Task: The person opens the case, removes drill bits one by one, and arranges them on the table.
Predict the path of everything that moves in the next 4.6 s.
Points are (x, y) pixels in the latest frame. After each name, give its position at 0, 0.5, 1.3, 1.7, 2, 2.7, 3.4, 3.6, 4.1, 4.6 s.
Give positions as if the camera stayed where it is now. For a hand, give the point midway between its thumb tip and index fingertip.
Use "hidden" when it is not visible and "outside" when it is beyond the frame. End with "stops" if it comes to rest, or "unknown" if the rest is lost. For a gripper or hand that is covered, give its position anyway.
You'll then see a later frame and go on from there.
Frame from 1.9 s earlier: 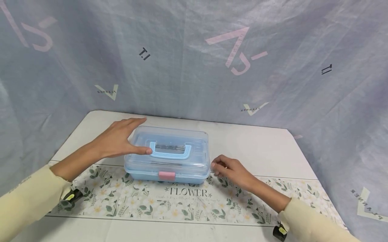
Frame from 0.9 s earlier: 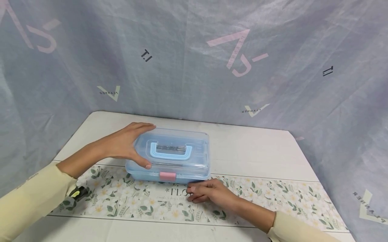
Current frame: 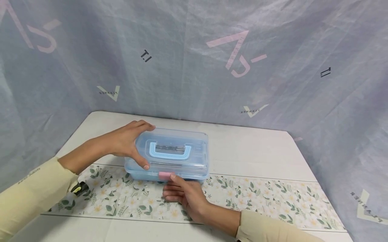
left hand: (154, 146) (154, 145) (154, 145) (146, 140) (139, 142) (134, 147) (136, 134) (136, 132) (136, 130) (130, 126)
right hand: (168, 180) (166, 180) (177, 193) (198, 192) (212, 173) (209, 156) (210, 149) (209, 151) (210, 145) (211, 140)

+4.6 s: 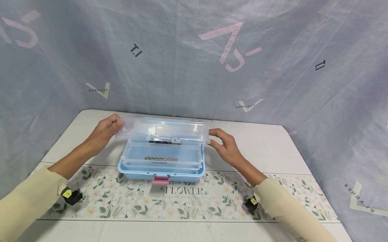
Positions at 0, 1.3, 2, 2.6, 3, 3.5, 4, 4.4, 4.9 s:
blue plastic case with clear lid: (162, 149) (163, 142) (163, 141) (163, 145) stops
left hand: (121, 125) (128, 117) (133, 111) (135, 118) (135, 121) (135, 122) (133, 122) (133, 127) (138, 148)
right hand: (206, 138) (207, 123) (204, 116) (202, 122) (201, 125) (201, 126) (202, 127) (205, 125) (204, 111)

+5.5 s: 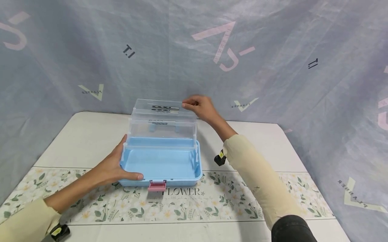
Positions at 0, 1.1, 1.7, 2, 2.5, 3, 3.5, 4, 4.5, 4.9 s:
long black and silver drill bit: (166, 107) (166, 107) (167, 107) (168, 106) (168, 105) (180, 106) (197, 108) (216, 111) (223, 121) (225, 125)
right hand: (182, 104) (176, 108) (176, 108) (178, 107) (180, 104) (194, 105) (211, 109) (228, 113) (235, 123) (236, 126)

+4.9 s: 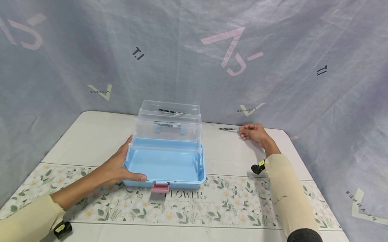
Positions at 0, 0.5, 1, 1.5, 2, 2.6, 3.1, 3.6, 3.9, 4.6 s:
right hand: (241, 129) (239, 130) (240, 130) (237, 129) (227, 123) (209, 114) (194, 108) (183, 108) (181, 110) (182, 111)

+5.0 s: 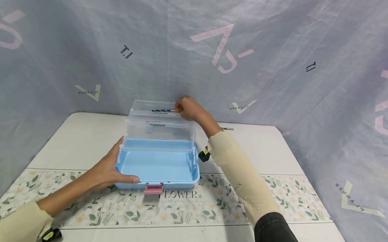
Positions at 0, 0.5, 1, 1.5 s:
long black and silver drill bit: (166, 111) (166, 108) (172, 105) (183, 104)
right hand: (177, 110) (179, 109) (184, 104) (196, 104)

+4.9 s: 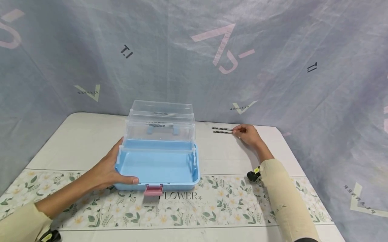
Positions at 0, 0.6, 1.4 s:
right hand: (234, 131) (227, 126) (207, 115)

